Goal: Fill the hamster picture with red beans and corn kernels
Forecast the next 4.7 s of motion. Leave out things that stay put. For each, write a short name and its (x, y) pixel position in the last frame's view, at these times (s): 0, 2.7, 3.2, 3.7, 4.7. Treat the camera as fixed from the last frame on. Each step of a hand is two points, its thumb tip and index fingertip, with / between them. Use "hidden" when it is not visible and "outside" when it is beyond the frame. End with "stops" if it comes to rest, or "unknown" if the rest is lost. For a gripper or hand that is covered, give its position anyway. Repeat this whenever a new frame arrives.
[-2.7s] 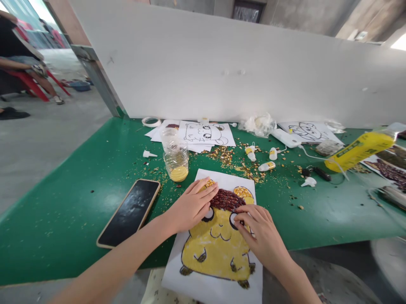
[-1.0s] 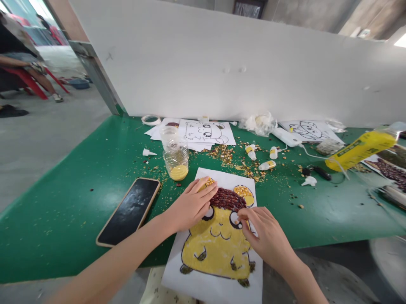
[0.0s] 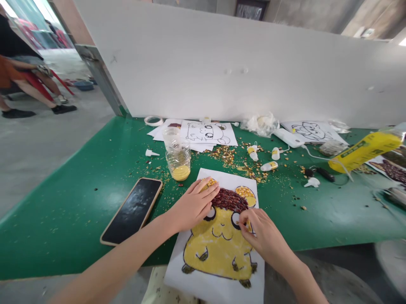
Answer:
yellow hamster picture filled with beans and grain: (221, 231) hidden (235, 132) (203, 123) (205, 115)

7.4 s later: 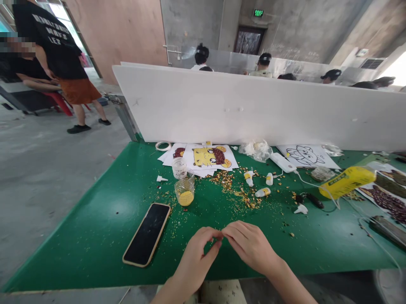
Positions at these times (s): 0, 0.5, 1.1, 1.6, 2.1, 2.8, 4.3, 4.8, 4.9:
left hand: (220, 240)/(226, 240) (219, 248)/(227, 240) (213, 247)/(226, 240) (214, 246)/(224, 238) (208, 245)/(221, 240) unknown
right hand: (228, 235)/(223, 238) (226, 233)/(225, 240) (226, 230)/(223, 236) (226, 234)/(220, 237) (223, 222)/(220, 227) (228, 158)/(231, 157) unknown

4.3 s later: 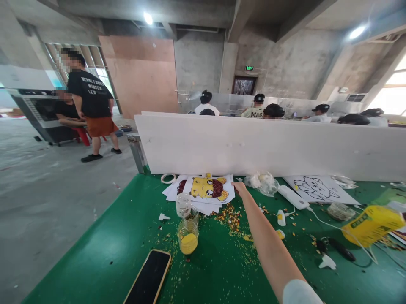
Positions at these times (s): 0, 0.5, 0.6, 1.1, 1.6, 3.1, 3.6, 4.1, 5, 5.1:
hamster outline sheet with a green patch: hidden hidden (242, 174) (257, 230) (257, 265) (237, 294) stops
white tape roll: (168, 178) (168, 178) (168, 178) (168, 178) (168, 178) (169, 176) (163, 179) (238, 302) (242, 276) (241, 278)
thin, nearly empty tape ring: hidden hidden hidden hidden hidden hidden hidden (243, 303) (267, 284) (269, 283)

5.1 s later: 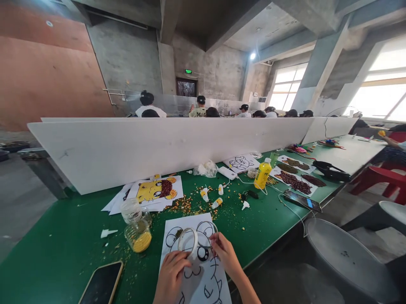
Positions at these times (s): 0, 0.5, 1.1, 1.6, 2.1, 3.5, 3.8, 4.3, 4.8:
white tape roll: (187, 244) (177, 239) (178, 238) (179, 237) (178, 237) (185, 210) stops
thin, nearly empty tape ring: (207, 236) (232, 229) (255, 211) (256, 213) (236, 235) (235, 217) stops
left hand: (183, 265)/(191, 269) (179, 261)/(183, 265) (179, 260)/(182, 263) (179, 260)/(182, 263) (178, 261)/(180, 265) (213, 232)/(215, 243) (212, 240)/(220, 225) (203, 244)/(213, 221) (198, 244)/(208, 220)
right hand: (211, 239)/(211, 242) (236, 231)/(235, 227) (258, 217)/(257, 209) (259, 218)/(259, 210) (239, 236)/(236, 230) (219, 237)/(215, 237) (225, 231)/(221, 227) (216, 230)/(211, 228) (210, 227)/(207, 228)

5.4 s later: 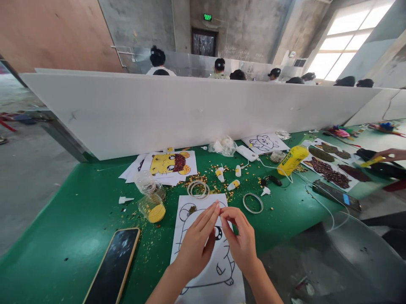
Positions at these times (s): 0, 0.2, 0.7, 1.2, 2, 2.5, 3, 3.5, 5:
left hand: (211, 230)/(221, 208) (212, 232)/(222, 209) (213, 235)/(222, 210) (219, 238)/(228, 214) (215, 245)/(222, 219) (209, 244)/(219, 222) (208, 246)/(219, 224) (207, 247)/(218, 223) (210, 250)/(218, 224)
right hand: (224, 220)/(220, 219) (224, 219)/(220, 217) (224, 218)/(221, 219) (230, 222)/(228, 224) (227, 224)/(220, 221) (220, 225)/(215, 226) (219, 227)/(214, 228) stops

